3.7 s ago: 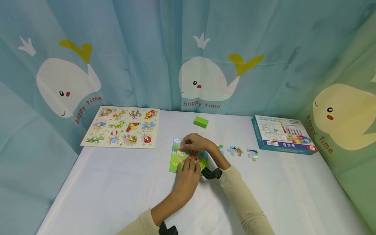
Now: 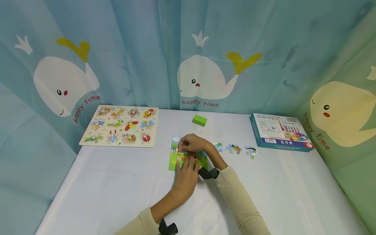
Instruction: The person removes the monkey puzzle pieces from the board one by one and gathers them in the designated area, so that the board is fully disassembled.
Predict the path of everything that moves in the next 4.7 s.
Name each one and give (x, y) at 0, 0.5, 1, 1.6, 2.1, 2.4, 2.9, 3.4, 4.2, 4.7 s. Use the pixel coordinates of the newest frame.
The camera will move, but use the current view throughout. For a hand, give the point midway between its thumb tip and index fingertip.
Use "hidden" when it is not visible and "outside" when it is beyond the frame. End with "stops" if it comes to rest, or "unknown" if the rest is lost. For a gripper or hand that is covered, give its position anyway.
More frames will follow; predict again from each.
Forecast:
jigsaw piece with white house: (178, 151) (178, 151) (178, 151) (183, 147) (201, 145) (212, 149) (219, 158) (219, 161) stops
right hand: (187, 151) (188, 151) (187, 150) (191, 143) (210, 140) (220, 145) (229, 156) (228, 162) stops

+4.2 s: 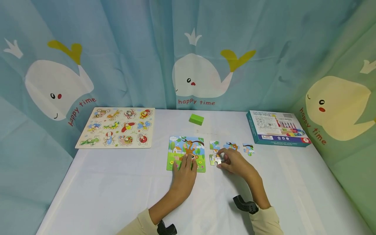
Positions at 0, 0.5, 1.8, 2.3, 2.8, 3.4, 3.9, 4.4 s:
right hand: (225, 161) (225, 162) (226, 162) (225, 161) (208, 147) (196, 146) stops

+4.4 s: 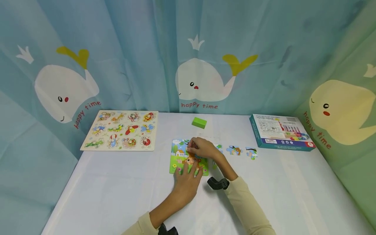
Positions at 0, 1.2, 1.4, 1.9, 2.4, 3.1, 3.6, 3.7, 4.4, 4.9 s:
jigsaw piece with monkey face and ear: (189, 157) (190, 156) (190, 156) (190, 157) (190, 156) (194, 154) (220, 158) (224, 160) (237, 167) (237, 167)
right hand: (196, 149) (196, 151) (196, 150) (197, 151) (198, 152) (204, 146) (229, 151) (234, 153) (247, 162) (243, 167)

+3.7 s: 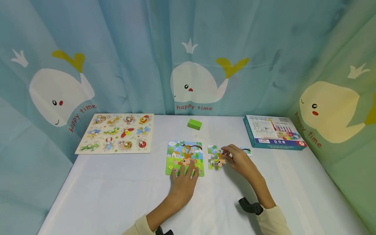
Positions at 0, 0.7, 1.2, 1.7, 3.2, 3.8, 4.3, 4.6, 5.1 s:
jigsaw piece with monkey face and ear: (219, 160) (232, 167) (232, 167) (232, 167) hidden (233, 165) stops
right hand: (229, 153) (242, 162) (238, 167) (239, 167) (223, 155) (198, 156) stops

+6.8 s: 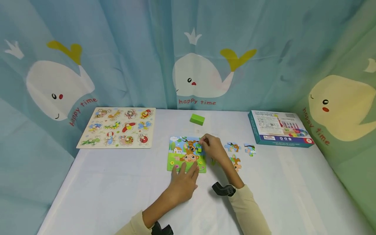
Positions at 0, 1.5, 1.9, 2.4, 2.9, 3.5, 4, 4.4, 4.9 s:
jigsaw piece with monkey eye and tree: (196, 148) (206, 148) (224, 149) (252, 160) (253, 164) stops
right hand: (207, 143) (219, 141) (238, 144) (264, 157) (265, 161) stops

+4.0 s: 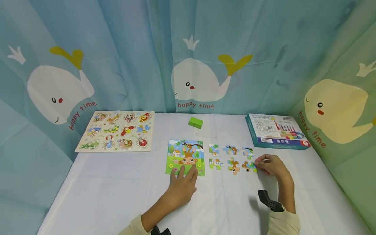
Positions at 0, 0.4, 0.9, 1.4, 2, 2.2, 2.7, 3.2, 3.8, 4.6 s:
right hand: (264, 164) (262, 164) (262, 165) (263, 165) (263, 163) (263, 161) (222, 146) (188, 150) (183, 154) (182, 156)

